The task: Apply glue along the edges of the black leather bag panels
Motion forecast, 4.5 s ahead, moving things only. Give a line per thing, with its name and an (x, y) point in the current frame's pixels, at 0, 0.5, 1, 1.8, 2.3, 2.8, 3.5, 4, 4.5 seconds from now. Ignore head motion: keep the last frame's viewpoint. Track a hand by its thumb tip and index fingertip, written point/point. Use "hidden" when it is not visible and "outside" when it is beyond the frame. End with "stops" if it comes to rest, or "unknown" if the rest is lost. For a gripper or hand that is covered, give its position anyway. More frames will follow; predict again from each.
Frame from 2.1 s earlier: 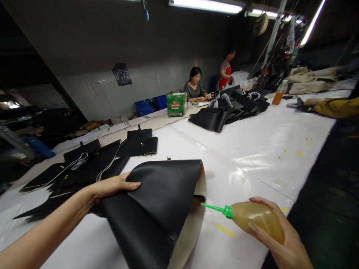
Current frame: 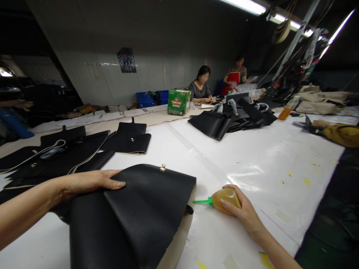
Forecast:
glue squeeze bottle with green nozzle: (225, 200) (225, 201) (230, 192) (229, 206) (228, 221) (231, 221) (228, 231) (220, 266) (223, 267)
black leather bag with gold clasp: (135, 215) (135, 215) (135, 214) (133, 219) (132, 224) (127, 227) (120, 239) (108, 257) (108, 261)
left hand: (128, 183)/(135, 180) (127, 183)/(136, 180) (128, 183)/(136, 180) (124, 189)/(136, 182) (122, 192)/(134, 183) (119, 196)/(131, 187) (108, 207)/(123, 194) (94, 228)/(114, 211) (88, 235)/(112, 208)
right hand: (222, 197)/(224, 188) (223, 196)/(225, 187) (227, 192)/(230, 184) (226, 204)/(228, 195) (227, 216)/(228, 205) (228, 219)/(231, 209) (224, 232)/(228, 217) (219, 259)/(221, 236) (217, 268)/(224, 246)

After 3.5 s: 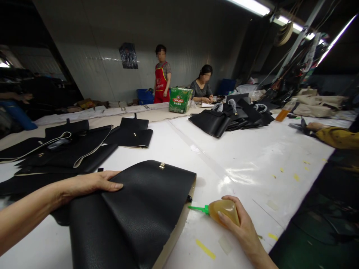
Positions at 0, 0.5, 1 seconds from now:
glue squeeze bottle with green nozzle: (224, 212) (216, 237) (219, 238)
black leather bag with gold clasp: (134, 212) (125, 223) (123, 230)
left hand: (123, 186)/(134, 178) (114, 200)/(127, 190) (108, 207)/(123, 190)
right hand: (221, 212)/(224, 202) (216, 231)/(218, 216) (214, 238)/(220, 223)

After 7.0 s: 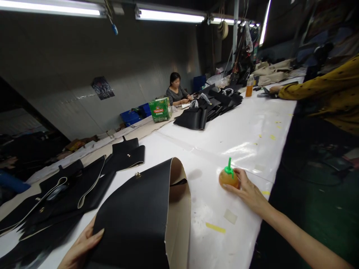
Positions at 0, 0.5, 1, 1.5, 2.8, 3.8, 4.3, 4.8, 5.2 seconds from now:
glue squeeze bottle with green nozzle: (229, 179) (235, 195) (215, 182) (207, 179) (213, 198) (216, 228) (216, 229) (215, 256) (216, 247)
black leather bag with gold clasp: (140, 218) (140, 224) (136, 225) (135, 222) (138, 229) (137, 234) (137, 237) (134, 241) (140, 239)
left hand: (104, 227)/(98, 210) (123, 206)/(128, 192) (125, 203)/(132, 190) (125, 203)/(132, 191) (124, 212)/(130, 197) (122, 215)/(127, 199) (121, 218)/(125, 199) (122, 216)/(129, 196) (134, 189)/(139, 180)
right hand: (227, 184)/(232, 172) (229, 199)/(233, 186) (207, 187)/(211, 175) (198, 178)/(203, 174) (203, 199)/(206, 192) (203, 221)/(206, 210) (203, 234)/(206, 220) (202, 250)/(204, 233) (203, 249)/(206, 233)

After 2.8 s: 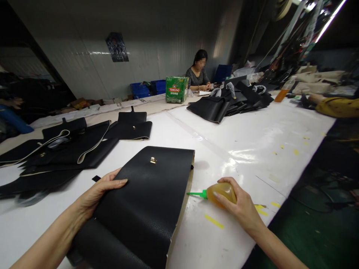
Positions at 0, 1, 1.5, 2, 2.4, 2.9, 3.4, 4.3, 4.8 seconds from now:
glue squeeze bottle with green nozzle: (221, 194) (219, 224) (220, 224) (214, 250) (216, 241) (219, 225) outside (218, 243) outside
black leather bag with gold clasp: (141, 203) (139, 207) (138, 210) (135, 213) (141, 213) (139, 216) (127, 232) (115, 250) (111, 254)
left hand: (130, 183)/(137, 169) (126, 185)/(133, 170) (125, 187)/(130, 169) (126, 185)/(136, 167) (143, 162)/(148, 154) (151, 155)/(153, 150) (134, 171)/(137, 163) (123, 186)/(129, 175) (117, 188)/(124, 175)
right hand: (216, 193)/(220, 187) (213, 216)/(216, 205) (212, 228)/(215, 215) (208, 244)/(211, 227) (210, 244)/(214, 228) (213, 231)/(217, 218) outside/(210, 248) (211, 257)/(213, 240) outside/(212, 267)

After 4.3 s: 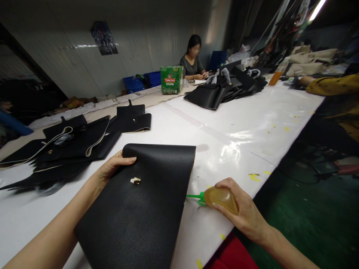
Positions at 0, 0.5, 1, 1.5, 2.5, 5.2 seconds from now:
glue squeeze bottle with green nozzle: (220, 200) (220, 229) (215, 228) (215, 226) (220, 233) (245, 161)
black leather bag with gold clasp: (140, 205) (137, 209) (138, 209) (139, 211) (137, 214) (76, 158)
left hand: (139, 160)/(142, 152) (134, 162)/(138, 153) (134, 162)/(137, 153) (136, 161)/(137, 152) (134, 163)/(136, 154) outside
right hand: (215, 205)/(217, 194) (217, 226)/(217, 211) (209, 229)/(210, 212) (209, 232)/(210, 216) (214, 239)/(215, 224) (186, 190)/(182, 174)

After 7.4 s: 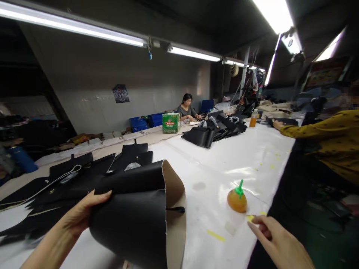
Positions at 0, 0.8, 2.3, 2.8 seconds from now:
glue squeeze bottle with green nozzle: (237, 200) (244, 206) (203, 189) (204, 198)
black leather bag with gold clasp: (137, 215) (151, 208) (156, 201) (155, 203)
left hand: (115, 196)/(116, 189) (144, 175)/(141, 173) (149, 168)/(149, 169) (149, 168)/(149, 169)
right hand: (249, 224)/(252, 225) (239, 204)/(239, 192) (198, 186)/(201, 185) (200, 194)/(201, 190)

